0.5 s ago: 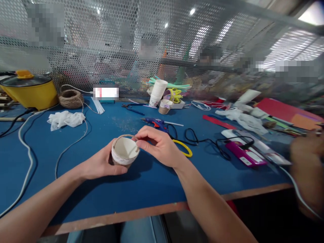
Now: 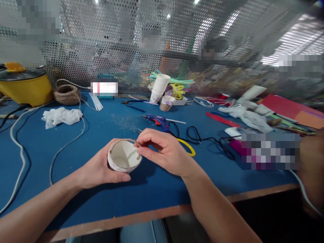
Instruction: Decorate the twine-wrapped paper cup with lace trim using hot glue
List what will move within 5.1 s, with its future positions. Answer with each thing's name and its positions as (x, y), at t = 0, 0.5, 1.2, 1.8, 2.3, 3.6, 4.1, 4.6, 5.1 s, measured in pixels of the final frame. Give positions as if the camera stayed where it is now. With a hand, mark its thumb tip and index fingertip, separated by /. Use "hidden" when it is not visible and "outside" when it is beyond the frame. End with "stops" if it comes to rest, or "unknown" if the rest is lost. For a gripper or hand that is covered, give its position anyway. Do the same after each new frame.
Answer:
twine-wrapped paper cup basket with lace trim and handle: (125, 157) (123, 156) (122, 166) (131, 187) (134, 191) (121, 155) (123, 159) (119, 144) (123, 149)
left hand: (131, 177)/(130, 144) (130, 176)/(132, 147) (123, 197)/(132, 158) (114, 226)/(140, 180) (118, 225)/(146, 186) (123, 180)/(126, 146) (117, 185)/(128, 146) (123, 158)/(115, 134) (119, 154)/(118, 139)
right hand: (137, 148)/(140, 150) (140, 152)/(138, 150) (134, 182)/(139, 176) (127, 171)/(123, 159) (126, 170)/(126, 171) (130, 175)/(134, 171) (133, 172)/(138, 170) (133, 149)/(131, 133) (131, 142)/(135, 148)

